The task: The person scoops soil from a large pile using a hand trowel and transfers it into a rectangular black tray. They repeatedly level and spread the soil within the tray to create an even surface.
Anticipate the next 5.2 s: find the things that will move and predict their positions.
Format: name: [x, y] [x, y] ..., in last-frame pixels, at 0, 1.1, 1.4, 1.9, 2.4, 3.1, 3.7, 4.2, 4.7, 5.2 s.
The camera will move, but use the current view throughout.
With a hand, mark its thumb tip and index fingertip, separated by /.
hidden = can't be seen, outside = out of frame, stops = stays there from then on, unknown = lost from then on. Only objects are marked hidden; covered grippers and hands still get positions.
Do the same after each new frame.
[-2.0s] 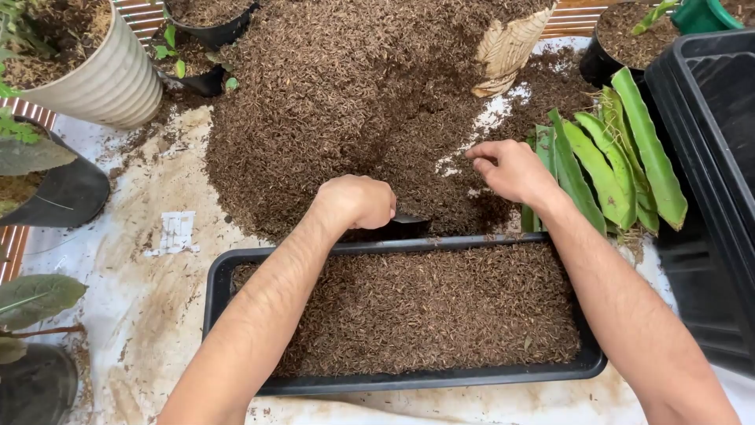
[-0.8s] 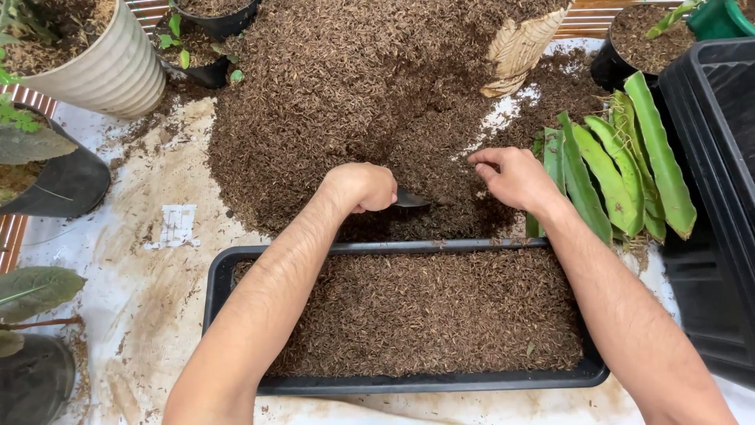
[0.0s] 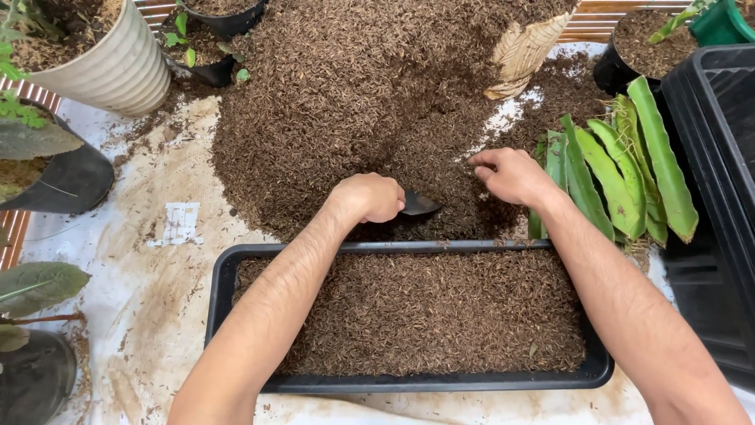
dark metal hand trowel: [414, 204] [428, 163] [434, 166] [473, 276] [491, 327] [532, 296] [472, 271] [467, 286] [475, 298] [490, 328]
left hand: [401, 202]/[396, 208] [421, 160]/[419, 154] [421, 163]/[423, 154] [456, 270]/[463, 249] [467, 322]/[485, 304] [462, 302]/[507, 298] [421, 292]/[446, 272] [418, 304]/[443, 288] [389, 312]/[447, 300] [415, 337]/[464, 331]
right hand: [479, 171]/[470, 165] [474, 137]/[464, 118] [481, 128]/[477, 109] [563, 247]/[556, 209] [603, 341]/[586, 310] [602, 309]/[604, 293] [556, 294]/[553, 280] [539, 220]/[532, 205] [510, 221]/[492, 209] [511, 221]/[494, 212]

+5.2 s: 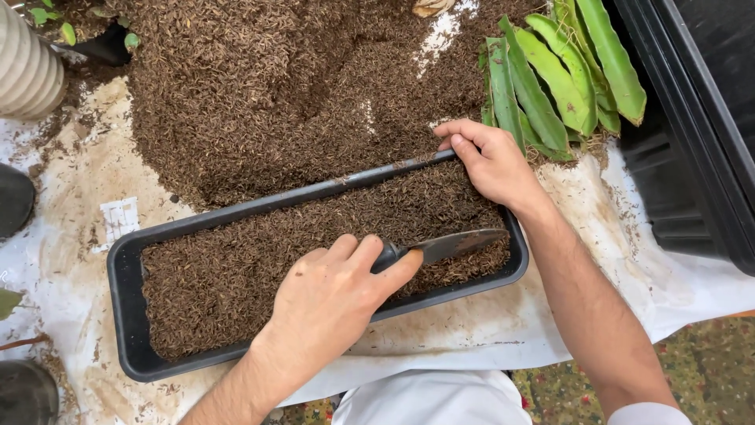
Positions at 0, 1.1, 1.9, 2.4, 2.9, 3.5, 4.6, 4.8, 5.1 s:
dark metal hand trowel: [439, 248] [416, 190] [421, 196] [415, 198] [423, 217] [421, 213] [432, 237] [429, 239] [417, 246]
left hand: [367, 275]/[413, 257] [355, 226]/[388, 194] [395, 219]/[409, 196] [389, 221]/[404, 199] [396, 238]/[412, 214] [394, 235]/[411, 213] [402, 256]/[419, 235] [396, 260]/[415, 237] [384, 270]/[405, 244]
right hand: [453, 138]/[435, 133] [478, 112]/[455, 119] [469, 111]/[446, 114] [462, 125]/[443, 128] [465, 121]/[445, 130] [467, 120]/[446, 131] [464, 122]/[446, 130] stops

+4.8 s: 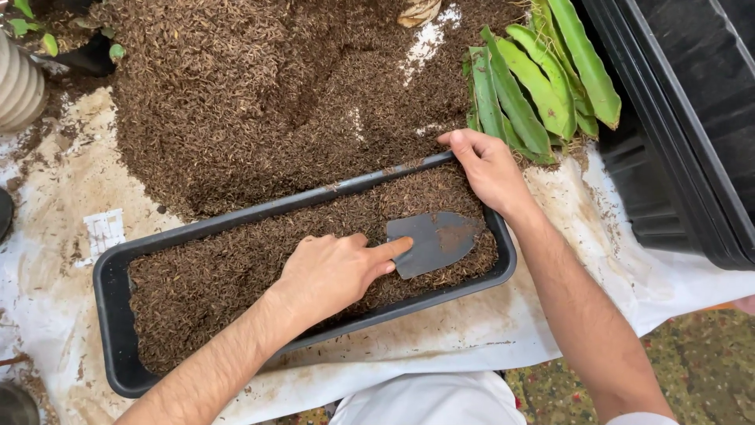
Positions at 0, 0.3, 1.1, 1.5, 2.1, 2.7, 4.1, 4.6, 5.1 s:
dark metal hand trowel: [422, 243] [411, 250] [429, 259] [421, 263] [426, 261] [427, 264] [418, 241] [407, 247] [421, 225]
left hand: [391, 264]/[409, 241] [379, 274]/[400, 248] [398, 282]/[414, 263] [388, 289]/[403, 268] [391, 291]/[405, 261] [395, 284]/[412, 264] [387, 265]/[404, 243] [378, 272]/[393, 249] [393, 245]/[407, 224]

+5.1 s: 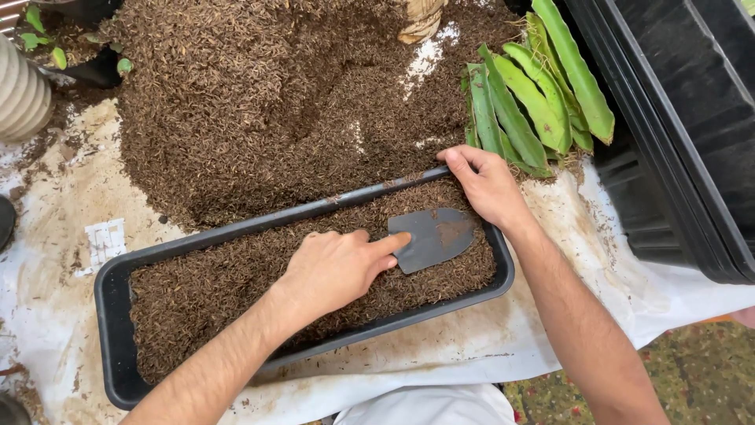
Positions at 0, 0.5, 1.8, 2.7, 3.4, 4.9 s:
dark metal hand trowel: [421, 237] [412, 242] [407, 226] [413, 213] [396, 221] [238, 149]
left hand: [393, 257]/[407, 236] [385, 265]/[399, 242] [381, 250]/[395, 227] [387, 232]/[398, 215] [370, 243]/[384, 224] [236, 178]/[231, 162]
right hand: [447, 149]/[435, 155] [450, 150]/[436, 156] [456, 147]/[431, 157] [456, 145]/[433, 159] [453, 148]/[434, 158] [309, 62]/[316, 63]

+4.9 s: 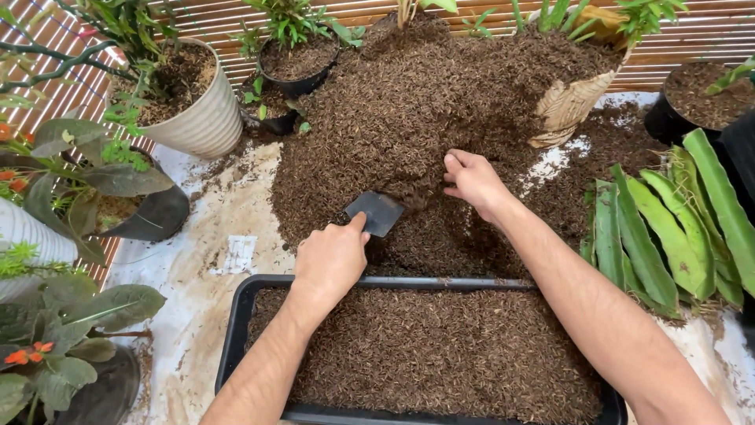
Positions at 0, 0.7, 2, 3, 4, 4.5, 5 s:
dark metal hand trowel: [372, 215] [394, 204] [434, 334] [402, 334] [400, 323] [352, 325] [354, 244]
left hand: [365, 239]/[361, 223] [392, 218]/[388, 202] [409, 348]/[423, 323] [378, 355]/[384, 333] [376, 333]/[373, 335] [319, 353]/[335, 326] [339, 262]/[340, 249]
right hand: [449, 156]/[451, 155] [449, 164]/[454, 153] [527, 310]/[514, 274] [519, 320]/[484, 290] [523, 287]/[507, 274] [529, 278]/[513, 270] [481, 189]/[470, 177]

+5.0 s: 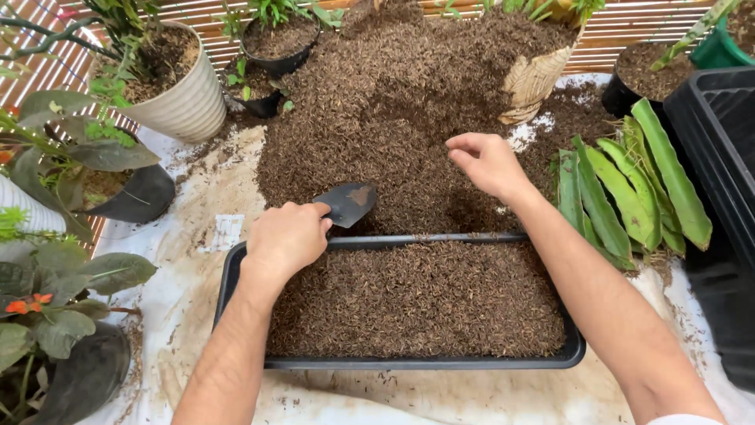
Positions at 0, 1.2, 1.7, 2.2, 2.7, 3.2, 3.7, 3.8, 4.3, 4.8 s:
dark metal hand trowel: [340, 205] [385, 170] [387, 172] [403, 229] [406, 322] [390, 340] [364, 346] [363, 347] [354, 316] [434, 309]
left hand: [326, 221]/[326, 213] [375, 176]/[376, 169] [372, 182]/[376, 173] [382, 234]/[390, 223] [387, 326]/[374, 320] [365, 338]/[364, 340] [321, 355]/[342, 347] [315, 358]/[339, 345] [294, 358]/[322, 336] [389, 327]/[403, 305]
right hand: [455, 154]/[444, 144] [431, 146]/[438, 134] [437, 147]/[437, 133] [478, 198]/[476, 170] [495, 316]/[484, 272] [492, 326]/[476, 297] [487, 305]/[475, 287] [483, 302]/[473, 284] [512, 266]/[487, 250] [496, 233]/[487, 221]

